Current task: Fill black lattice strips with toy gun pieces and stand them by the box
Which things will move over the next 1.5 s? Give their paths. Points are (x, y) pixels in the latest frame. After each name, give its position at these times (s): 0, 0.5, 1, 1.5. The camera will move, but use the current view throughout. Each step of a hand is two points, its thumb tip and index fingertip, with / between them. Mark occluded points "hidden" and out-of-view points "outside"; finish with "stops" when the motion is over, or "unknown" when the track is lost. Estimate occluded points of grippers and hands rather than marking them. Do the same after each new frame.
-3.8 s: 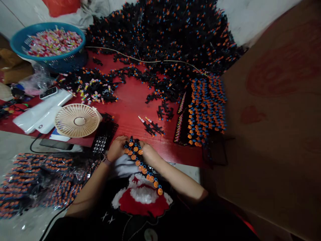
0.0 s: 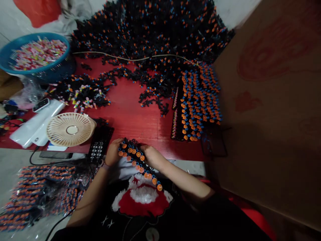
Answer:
bunch of black toy gun pieces: (89, 96) (89, 96) (83, 95) (102, 98)
right hand: (140, 152)/(141, 153) (108, 123)/(102, 113) (85, 109)/(66, 103) (97, 108)/(92, 110)

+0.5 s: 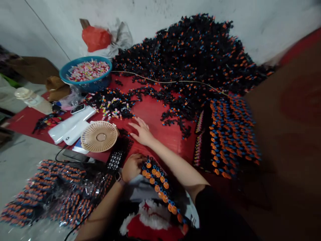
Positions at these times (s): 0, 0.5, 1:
black lattice strip filled with toy guns: (160, 186) (158, 178) (160, 179)
bunch of black toy gun pieces: (116, 107) (114, 105) (129, 109)
right hand: (131, 134)/(128, 124) (112, 117)/(99, 109) (123, 118)/(118, 119)

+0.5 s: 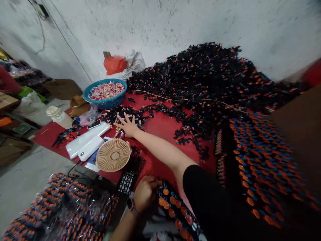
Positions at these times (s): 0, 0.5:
bunch of black toy gun pieces: (128, 120) (142, 125)
right hand: (126, 133)/(115, 124) (137, 134)/(131, 134)

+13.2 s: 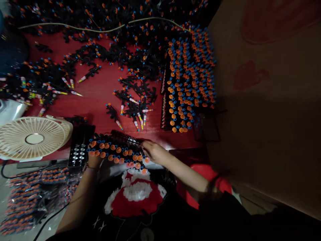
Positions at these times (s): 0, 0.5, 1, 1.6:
black lattice strip filled with toy guns: (119, 151) hidden hidden (133, 161)
black toy gun piece: hidden hidden (145, 125) (119, 136)
right hand: (142, 150)/(140, 152) (141, 137)/(134, 131) (130, 127)/(131, 124) (121, 137)/(117, 140)

